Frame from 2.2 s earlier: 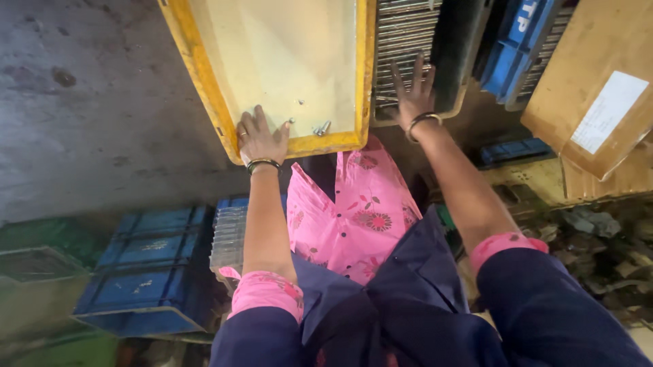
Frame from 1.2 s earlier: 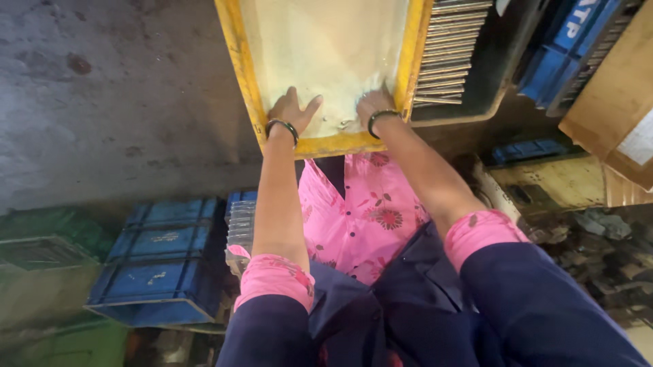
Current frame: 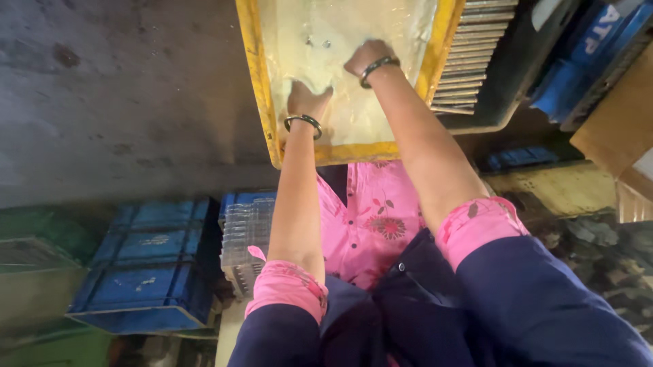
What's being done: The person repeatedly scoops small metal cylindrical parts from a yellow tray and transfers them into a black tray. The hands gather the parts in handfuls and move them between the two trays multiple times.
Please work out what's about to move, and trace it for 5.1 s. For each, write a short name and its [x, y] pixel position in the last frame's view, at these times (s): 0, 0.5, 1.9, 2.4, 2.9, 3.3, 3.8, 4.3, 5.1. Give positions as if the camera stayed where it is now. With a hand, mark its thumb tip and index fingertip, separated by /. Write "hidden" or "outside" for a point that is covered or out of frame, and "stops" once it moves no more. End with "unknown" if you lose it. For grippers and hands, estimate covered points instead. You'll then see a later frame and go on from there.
bunch of metal tubes: hidden hidden [359, 103] [359, 87] outside [350, 81] [351, 108] outside [350, 119]
left hand: [331, 89]/[308, 91] [332, 86]/[312, 88] [356, 137]/[338, 76] [365, 114]/[357, 73] outside [354, 106]/[310, 51] [352, 133]/[334, 99] outside [348, 138]/[338, 111]
right hand: [351, 60]/[362, 59] [341, 77]/[355, 79] [360, 131]/[368, 93] [361, 112]/[366, 85] outside [353, 103]/[384, 56] [357, 129]/[365, 97] [358, 10]/outside [354, 137]/[379, 99]

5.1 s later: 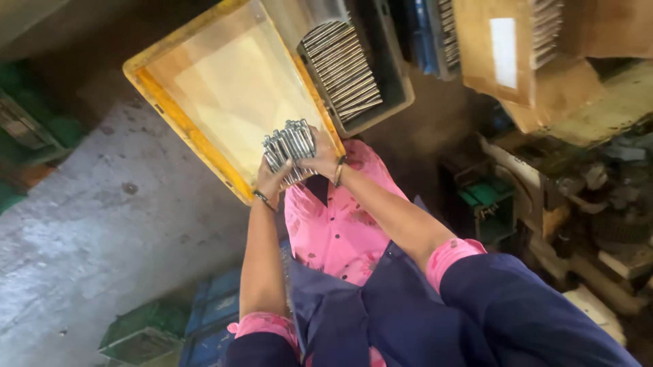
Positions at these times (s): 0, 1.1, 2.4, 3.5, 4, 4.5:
bunch of metal tubes: [289, 149] [360, 3] [359, 37] hidden hidden hidden
left hand: [292, 163]/[280, 147] [358, 16]/outside [335, 49]/[326, 24] [278, 143]/[239, 136] [265, 149]/[238, 137] [264, 148]/[237, 139]
right hand: [297, 161]/[304, 125] [362, 21]/[348, 25] [378, 32]/[388, 19] [296, 116]/[274, 107] [293, 134]/[275, 129] [302, 128]/[296, 122]

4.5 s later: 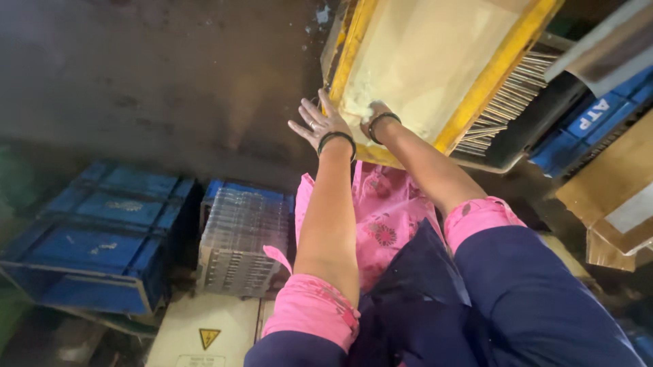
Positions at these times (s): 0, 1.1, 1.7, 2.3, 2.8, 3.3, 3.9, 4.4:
bunch of metal tubes: hidden hidden hidden hidden hidden hidden [405, 93] [440, 31]
right hand: [363, 126]/[359, 113] [396, 103]/[400, 101] [382, 117]/[385, 112] [379, 116]/[381, 113] [378, 117]/[380, 112] [389, 122]/[391, 117] [395, 114]/[406, 75] [458, 5]/[464, 3]

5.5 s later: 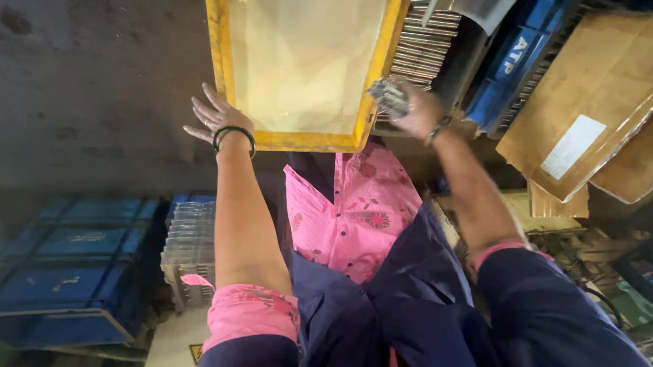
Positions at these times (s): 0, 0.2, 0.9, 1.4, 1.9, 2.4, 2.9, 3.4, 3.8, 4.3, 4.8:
bunch of metal tubes: [389, 97] [417, 89] hidden hidden hidden hidden hidden hidden hidden hidden hidden
left hand: [240, 116]/[200, 84] [239, 113]/[200, 84] [236, 114]/[194, 89] [238, 114]/[196, 89] [237, 116]/[194, 89] [241, 121]/[202, 92] [234, 112]/[211, 95] [229, 105]/[211, 90] [232, 105]/[212, 88] [230, 101]/[209, 85] [227, 98]/[205, 83]
right hand: [389, 114]/[392, 80] [421, 98]/[417, 74] [400, 85]/[408, 42] [399, 97]/[395, 77] [414, 33]/[421, 5] [313, 38]/[316, 5] [335, 24]/[339, 21] [291, 55]/[302, 54] [293, 15]/outside [273, 3]/outside [281, 17]/outside

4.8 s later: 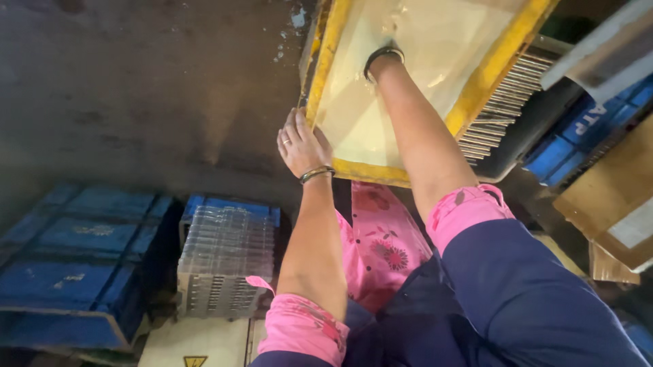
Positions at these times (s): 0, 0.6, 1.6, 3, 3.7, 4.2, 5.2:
left hand: [313, 125]/[299, 108] [314, 124]/[302, 106] [314, 127]/[302, 111] [310, 129]/[290, 114] [309, 124]/[293, 105] [350, 133]/[331, 120] [337, 80]/[324, 73]
right hand: [365, 52]/[360, 26] [380, 34]/outside [434, 50]/[436, 38] [502, 102]/[516, 73] [477, 135]/[496, 102] [380, 117]/[416, 100] [387, 84]/[401, 81]

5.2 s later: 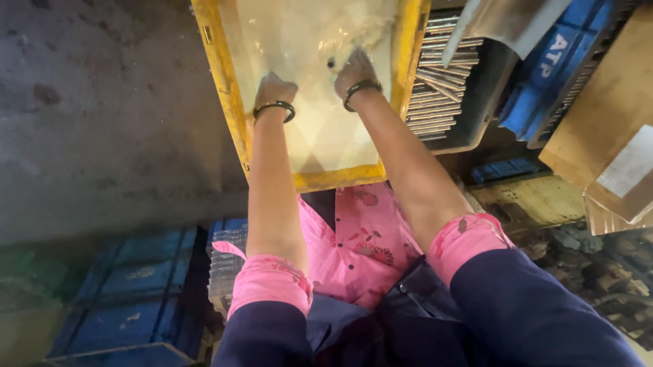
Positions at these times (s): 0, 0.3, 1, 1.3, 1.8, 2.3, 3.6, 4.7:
bunch of metal tubes: hidden hidden hidden hidden hidden [335, 137] [324, 127] [319, 122]
left hand: [287, 87]/[277, 84] [296, 101]/[280, 99] [287, 122]/[266, 119] [297, 137]/[274, 133] [299, 141]/[271, 137] [305, 133]/[272, 128] [323, 134]/[318, 133] [323, 132]/[303, 104]
right hand: [335, 72]/[349, 64] [324, 99]/[334, 101] [329, 107]/[336, 105] [313, 116]/[331, 118] [320, 114]/[337, 115] [326, 125]/[340, 99] [325, 144]/[332, 115] [322, 139]/[340, 102]

